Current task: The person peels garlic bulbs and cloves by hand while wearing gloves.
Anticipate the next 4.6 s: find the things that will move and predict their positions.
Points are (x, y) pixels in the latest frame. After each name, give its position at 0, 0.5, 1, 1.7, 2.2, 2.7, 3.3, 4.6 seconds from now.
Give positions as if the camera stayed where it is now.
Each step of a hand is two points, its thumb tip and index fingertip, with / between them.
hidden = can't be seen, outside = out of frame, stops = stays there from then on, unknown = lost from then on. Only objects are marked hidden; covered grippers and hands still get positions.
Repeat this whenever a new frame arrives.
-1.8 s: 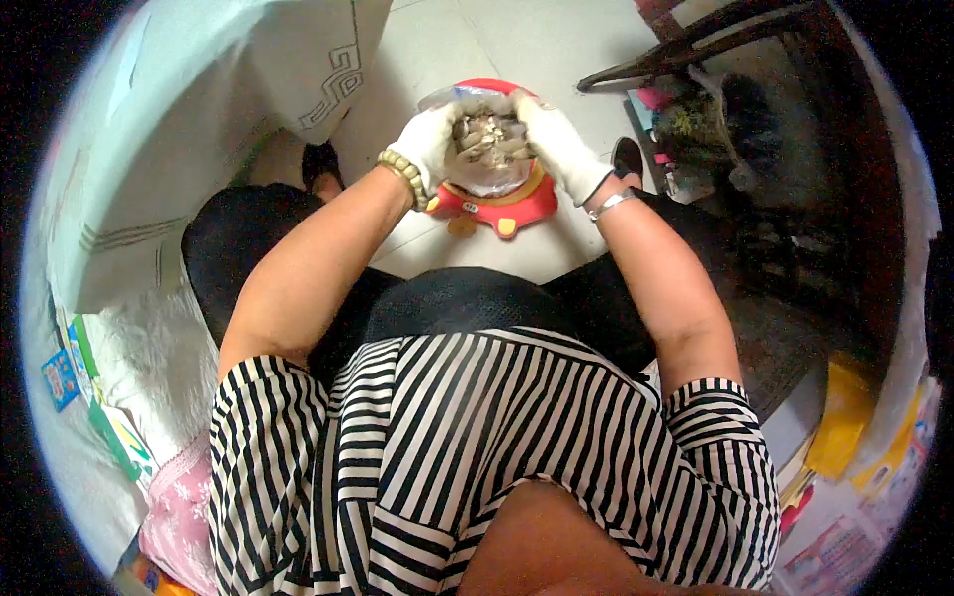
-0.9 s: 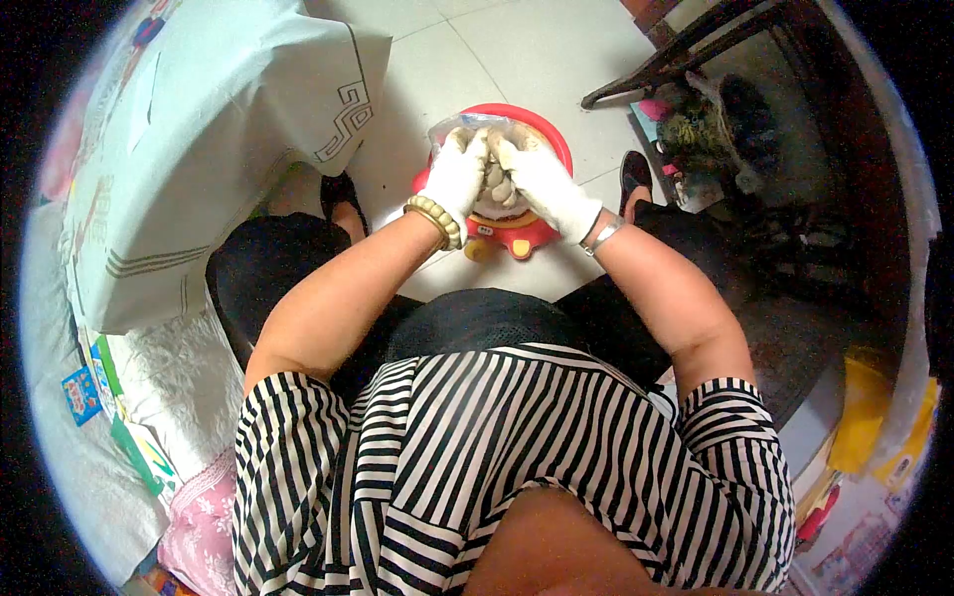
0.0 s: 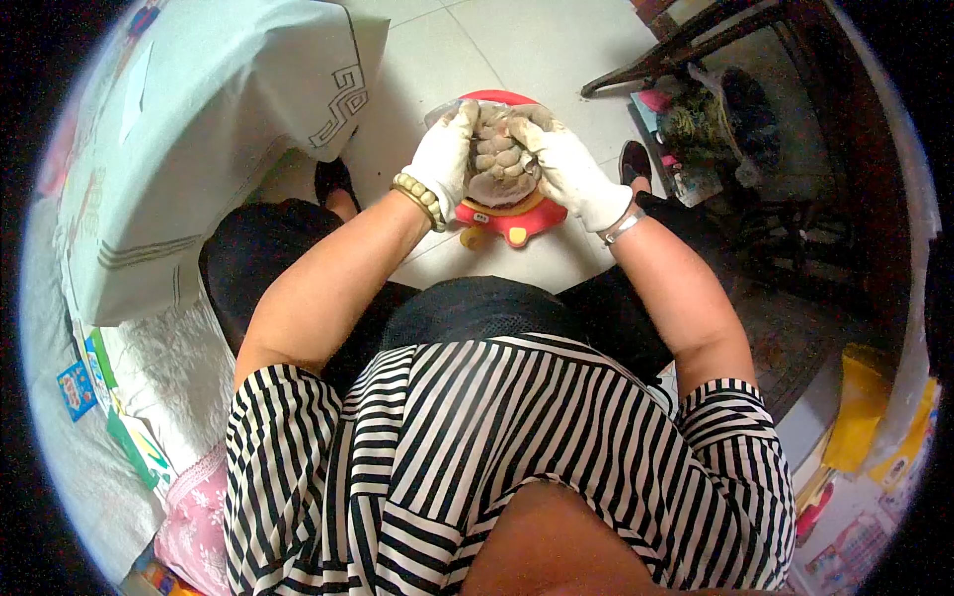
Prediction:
left hand: (471, 105)/(498, 116) (485, 112)/(504, 119) (491, 110)/(501, 117) (493, 127)/(494, 122) (493, 122)/(493, 123) (508, 118)/(512, 119) (493, 102)/(517, 114) (475, 101)/(501, 107)
right hand: (518, 120)/(502, 118) (514, 124)/(503, 110) (509, 131)/(496, 116) (513, 131)/(498, 121) (514, 124)/(497, 119) (520, 120)/(504, 118) (538, 106)/(511, 102) (517, 117)/(495, 116)

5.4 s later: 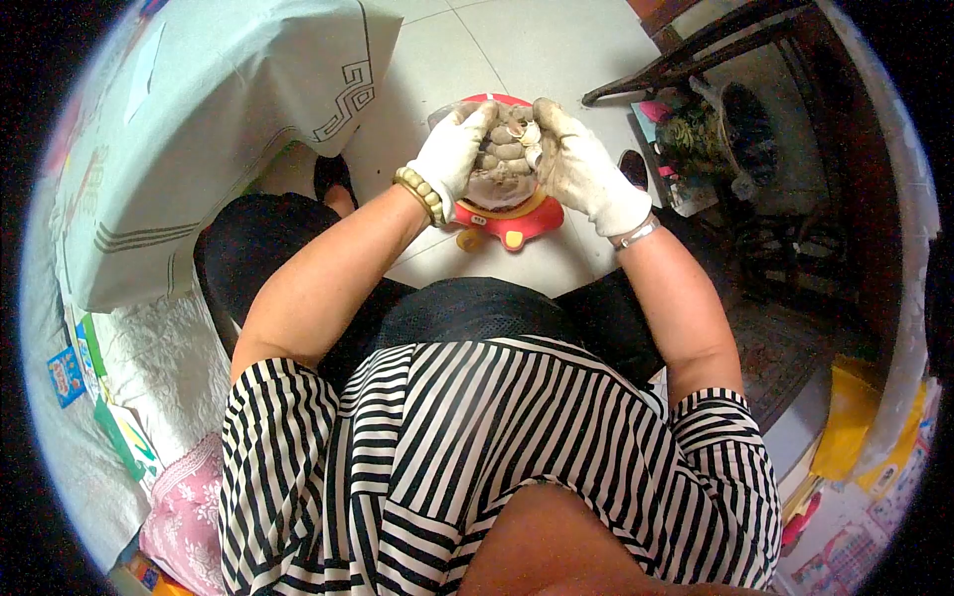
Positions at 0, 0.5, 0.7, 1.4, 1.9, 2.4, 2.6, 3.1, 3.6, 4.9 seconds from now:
garlic clove: (529, 136) (510, 152) (510, 147) (507, 156) (501, 152) (553, 136) (548, 141) (542, 132) (532, 132) (529, 129)
left hand: (490, 106)/(505, 110) (492, 124)/(515, 138) (493, 119)/(520, 133) (490, 119)/(520, 138) (496, 121)/(531, 139) (478, 110)/(511, 124) (471, 109)/(502, 125) (508, 125)/(512, 117) (533, 132)/(536, 116) (531, 116)/(529, 118)
right hand: (544, 107)/(506, 113) (522, 151)/(504, 143) (521, 147)/(503, 140) (512, 148)/(496, 159) (516, 148)/(501, 151) (555, 106)/(530, 114) (549, 113)/(526, 118) (545, 124)/(535, 110) (552, 104)/(525, 100) (532, 113)/(521, 115)

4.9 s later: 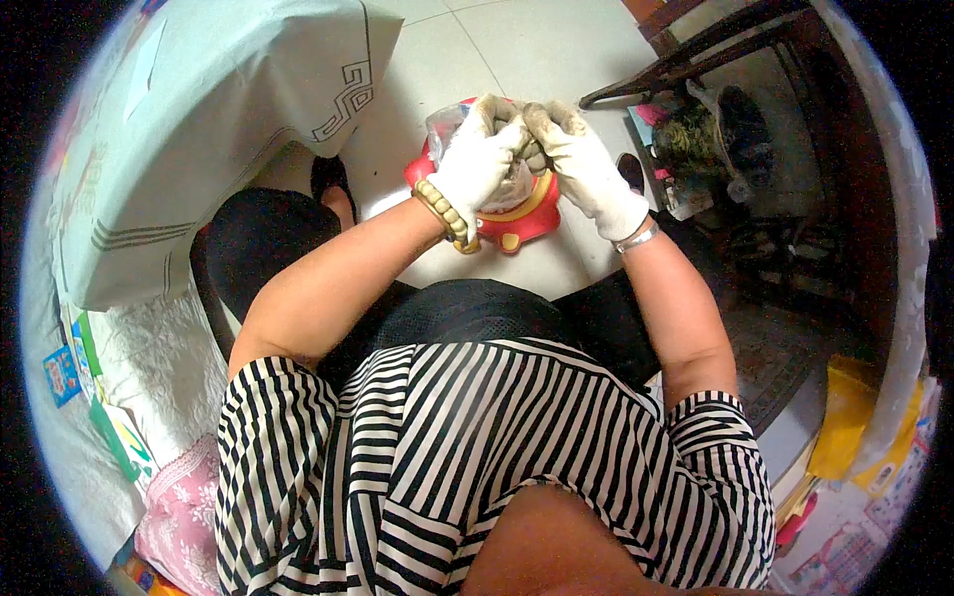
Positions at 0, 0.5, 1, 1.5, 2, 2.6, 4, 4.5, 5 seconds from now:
garlic clove: (528, 131) (534, 122) (531, 127) (546, 133) (552, 133) (542, 129) hidden hidden hidden
left hand: (530, 119)/(528, 121) (517, 105)/(532, 102) (522, 104)/(536, 115) (545, 137)/(544, 135) (549, 153)/(553, 138) (531, 120)/(551, 132) (504, 119)/(535, 125) (497, 122)/(510, 119) (480, 94)/(491, 89)
right hand: (531, 116)/(520, 117) (562, 103)/(542, 105) (549, 113)/(537, 113) (556, 117)/(546, 109) (566, 121)/(553, 111) (576, 108)/(545, 108) (553, 115)/(536, 109) (571, 105)/(556, 100) (553, 173)/(552, 171)

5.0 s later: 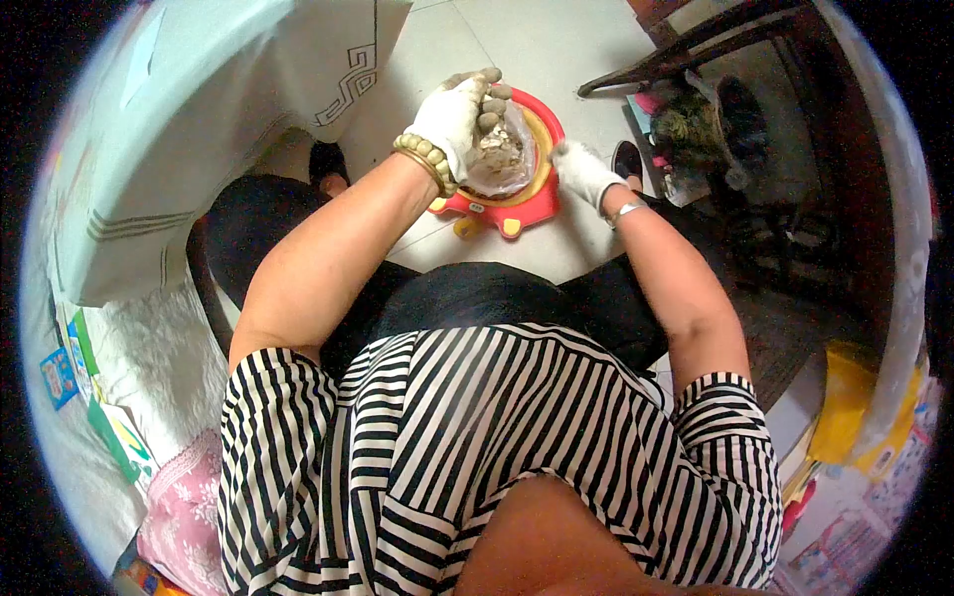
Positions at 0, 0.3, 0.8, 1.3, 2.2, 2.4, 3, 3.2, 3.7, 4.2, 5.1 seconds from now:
small garlic bulb: hidden hidden hidden hidden hidden hidden (523, 193) (546, 170) (541, 119) (540, 106) (544, 126)
left hand: (484, 77)/(495, 73) (484, 77)/(498, 79) (482, 76)/(498, 78) (480, 83)/(496, 83) (476, 94)/(495, 94) (468, 105)/(483, 104) (485, 112)/(493, 109) (494, 110)/(502, 113) (525, 108)/(538, 105) (530, 104)/(538, 94) (552, 152)/(566, 114)
right hand: (554, 158)/(552, 156) (527, 209)/(522, 206) (503, 179)/(496, 172) (468, 160)/(461, 148) (456, 166)/(450, 151) (459, 167)/(456, 150) (524, 194)/(519, 186) (545, 170)/(536, 159) (548, 126)/(537, 102) (551, 108)/(537, 104) (547, 123)/(533, 114)

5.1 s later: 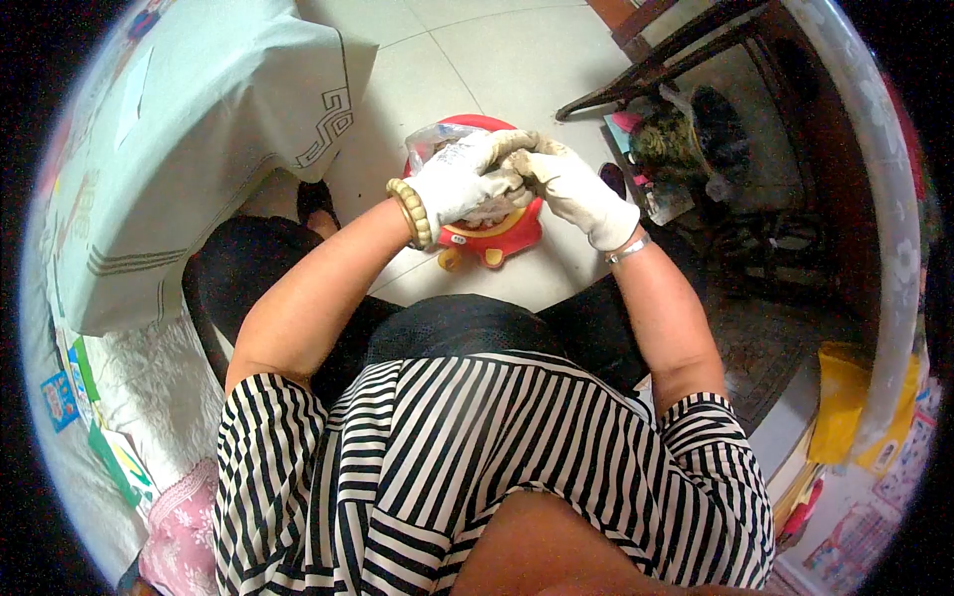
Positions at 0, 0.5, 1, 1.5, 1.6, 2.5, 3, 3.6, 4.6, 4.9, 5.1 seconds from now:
small garlic bulb: (511, 158) (523, 160) (532, 155) (526, 136) (527, 140) (524, 151) (525, 156) (525, 145) (524, 148) (534, 144) (533, 139)
left hand: (520, 183)/(533, 144) (529, 179)/(535, 143) (511, 137)/(520, 112) (499, 133)/(506, 143) (513, 138)/(515, 147) (518, 162)/(527, 149) (515, 165)/(523, 142) (530, 155)/(524, 133) (525, 167)/(525, 146) (524, 170)/(521, 155) (517, 161)/(518, 145)
right hand: (514, 156)/(500, 147) (521, 162)/(499, 153) (553, 149)/(519, 130) (542, 135)/(525, 111) (535, 139)/(520, 107) (529, 138)/(517, 138) (524, 154)/(514, 133) (544, 142)/(528, 131) (549, 136)/(520, 133) stops

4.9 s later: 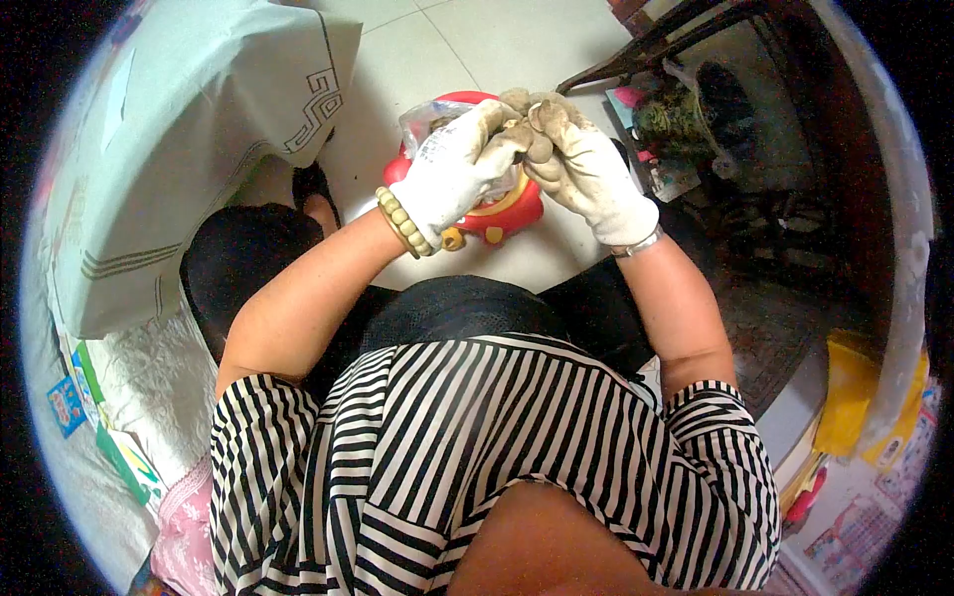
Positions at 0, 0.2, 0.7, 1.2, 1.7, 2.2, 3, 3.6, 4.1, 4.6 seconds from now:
small garlic bulb: (529, 118) (528, 113) (516, 134) (505, 125) (492, 128) (475, 124) (480, 121) (501, 118) (508, 120) (507, 112)
left hand: (519, 145)/(517, 130) (512, 136)/(513, 119) (515, 137)/(509, 122) (429, 85)/(452, 96) (435, 102)/(448, 105) (473, 106)/(487, 123) (468, 111)/(481, 118) (489, 117)/(498, 119) (512, 126)/(519, 112) (501, 113)/(509, 114)
right hand: (552, 113)/(522, 103) (548, 112)/(518, 100) (531, 108)/(495, 112) (532, 88)/(487, 109) (497, 116)/(472, 124) (473, 127)/(467, 117) (489, 119)/(480, 115) (513, 110)/(498, 106) (517, 113)/(499, 115) (518, 113)/(501, 108)

